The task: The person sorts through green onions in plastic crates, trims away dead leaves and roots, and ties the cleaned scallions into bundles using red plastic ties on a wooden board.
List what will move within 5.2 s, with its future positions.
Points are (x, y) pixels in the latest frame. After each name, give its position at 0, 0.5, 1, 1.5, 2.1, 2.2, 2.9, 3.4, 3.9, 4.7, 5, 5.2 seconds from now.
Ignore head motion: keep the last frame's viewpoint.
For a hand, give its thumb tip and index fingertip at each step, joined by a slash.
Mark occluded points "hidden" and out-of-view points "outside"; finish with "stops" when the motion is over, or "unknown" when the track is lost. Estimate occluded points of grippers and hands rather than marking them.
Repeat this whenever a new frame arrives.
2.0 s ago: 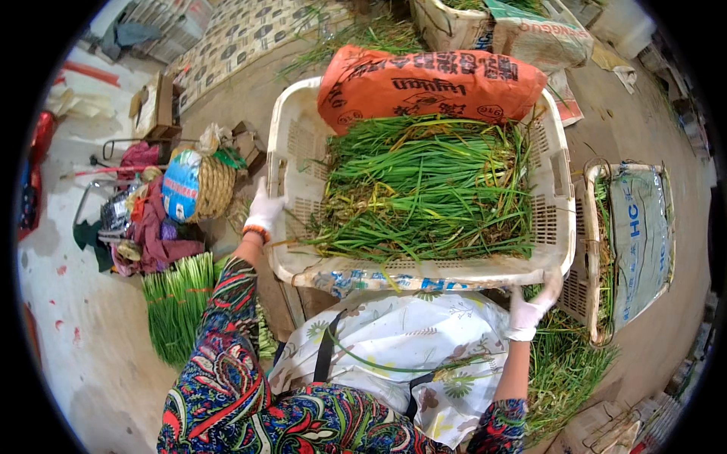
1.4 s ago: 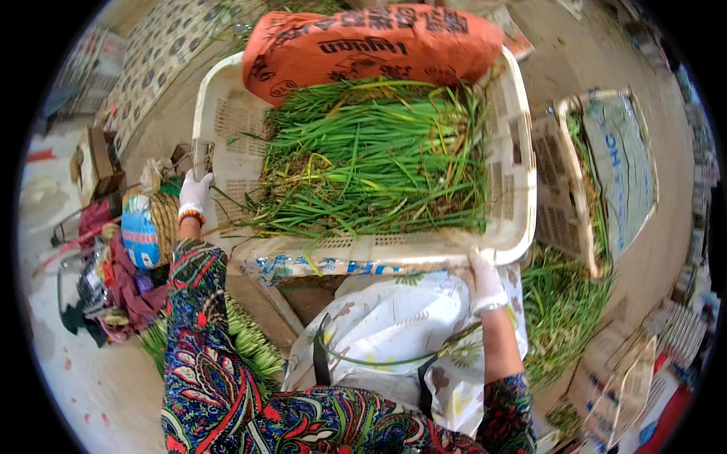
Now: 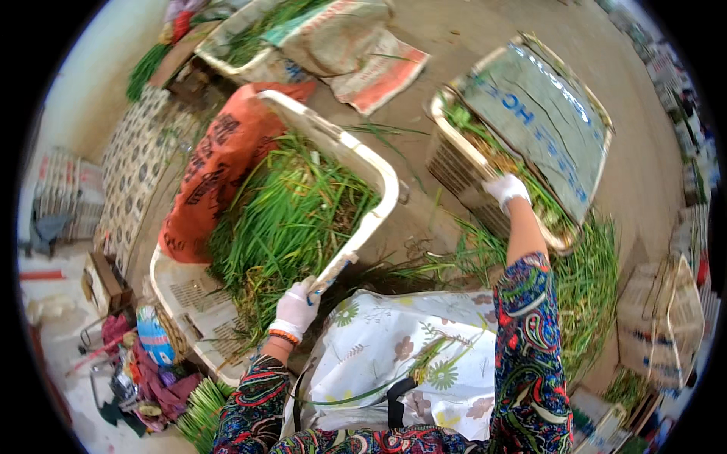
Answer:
white crate with orange sack flap: (278, 227) (273, 238) (257, 249) (272, 223) stops
white crate with grey HC cover: (523, 142) (523, 177) (516, 164) stops
bunch of scallions with yellowed leaves: hidden hidden hidden (282, 194) (287, 198) (290, 203) (289, 250) (282, 245) (290, 249) (200, 311) (174, 291) (340, 191)
left hand: (323, 291)/(321, 275) (326, 288)/(322, 276) (335, 294)/(328, 275) (289, 212)/(260, 181) (289, 210)/(274, 183) (290, 219)/(277, 193) (280, 276)/(265, 246) (319, 271)/(303, 242) (305, 235)/(332, 236) (226, 346)/(248, 325) (212, 341)/(234, 312) (344, 319)/(372, 261)
right hand: (496, 189)/(504, 186) (478, 245)/(492, 245) (383, 251)/(365, 215) (372, 248)/(360, 236) (373, 247)/(366, 239) (371, 246)/(368, 240) (303, 158)/(304, 155) (315, 186)/(320, 168) (333, 218)/(353, 215) (203, 354)/(235, 276) (233, 406)/(274, 270) (411, 363)/(479, 246)

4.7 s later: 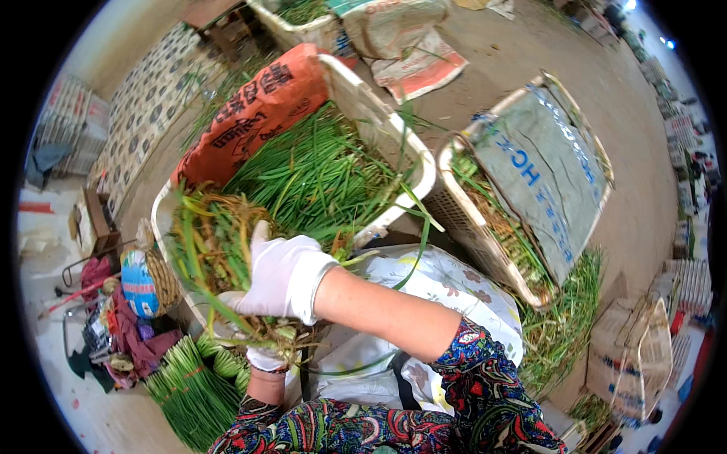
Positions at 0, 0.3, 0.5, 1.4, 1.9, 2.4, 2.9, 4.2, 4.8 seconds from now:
bunch of scallions with yellowed leaves: (227, 255) (242, 219) (460, 160) (543, 189) (549, 198) (542, 194) stops
bunch of long green scallions: hidden hidden hidden hidden hidden hidden hidden (282, 191) (307, 209)
small handful of loose scallion leaves: hidden hidden hidden (452, 192) (286, 157) (493, 42) hidden hidden hidden
left hand: (233, 303)/(260, 282) (236, 291)/(262, 263) (449, 260)/(462, 218) (417, 200)/(419, 163) (282, 196)/(286, 196) (480, 112)/(479, 99) (291, 191)/(289, 173) (264, 238)/(256, 214) (278, 256)/(268, 216)
right hand: (229, 304)/(275, 223) (304, 358)/(382, 208) (483, 310)/(533, 224) (511, 241)/(519, 217) (497, 253)/(490, 237) (467, 289)/(463, 272) (408, 248)/(394, 210) (400, 233)/(386, 222) (400, 232)/(386, 220)

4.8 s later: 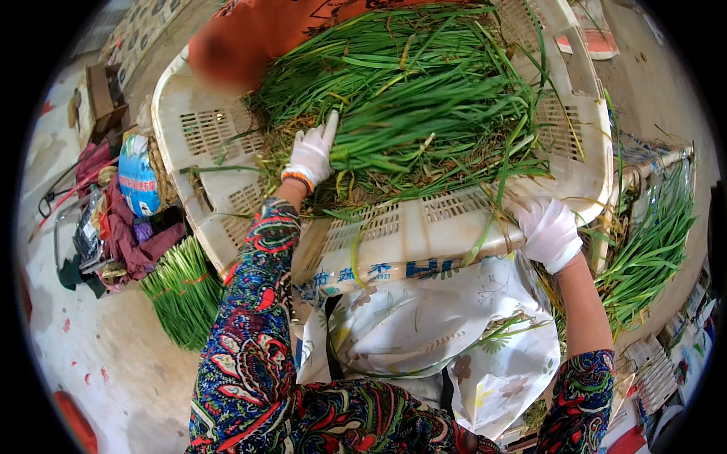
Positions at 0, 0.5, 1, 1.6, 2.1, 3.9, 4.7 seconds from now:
bunch of long green scallions: (398, 123) (388, 121) (310, 135) (221, 279) hidden (637, 229) (637, 229)
single scallion: hidden hidden hidden hidden hidden (332, 82) outside
left hand: (335, 169)/(338, 114) (324, 161)/(325, 125) (238, 207)/(249, 184) (204, 321)/(202, 282) unknown
right hand: (523, 229)/(515, 206) (518, 219)/(511, 208) (512, 219)/(510, 204) (258, 399)/(240, 322) unknown

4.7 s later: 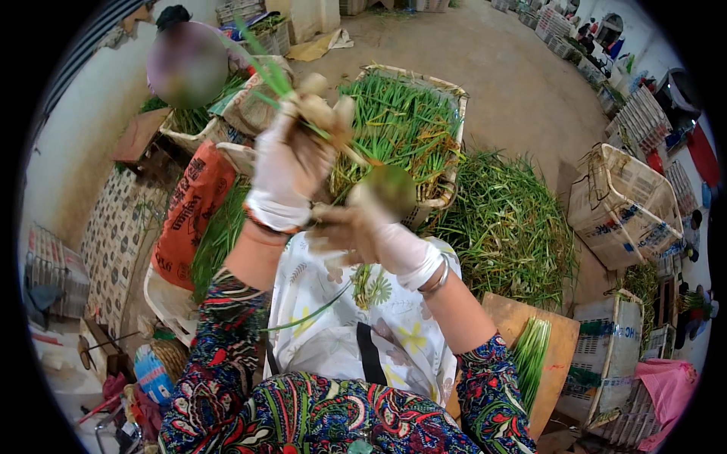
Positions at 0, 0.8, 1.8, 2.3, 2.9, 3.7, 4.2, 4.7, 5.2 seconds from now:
single scallion: (309, 119) (362, 141) (363, 175) (360, 153) (360, 168) (272, 177) (290, 194) (340, 203) (328, 197)
single scallion: hidden hidden hidden hidden hidden hidden (378, 155) (367, 233) (352, 223)
left hand: (290, 104)/(322, 90) (380, 147)/(390, 150) (393, 195)/(396, 195) (385, 177)/(391, 181) (368, 225)/(366, 194) (268, 184)/(289, 174) (307, 202)/(328, 201) (370, 220)/(362, 235) (356, 208)/(367, 216)
right hand: (365, 213)/(322, 219) (509, 189)/(486, 194) (404, 203)/(394, 210) (398, 214)/(394, 216) (423, 216)/(412, 221) (226, 302)/(205, 288) (382, 170)/(386, 187) (367, 264)/(365, 279) (379, 234)/(374, 238)

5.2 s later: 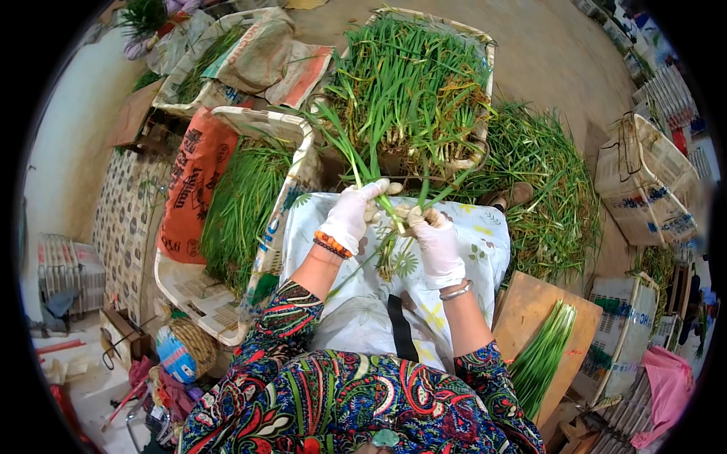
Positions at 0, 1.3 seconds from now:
single scallion: (352, 165) (343, 179)
single scallion: (382, 195) (356, 192)
left hand: (386, 178)/(399, 186) (377, 210)/(388, 212)
right hand: (414, 209)/(407, 212) (405, 206)/(386, 207)

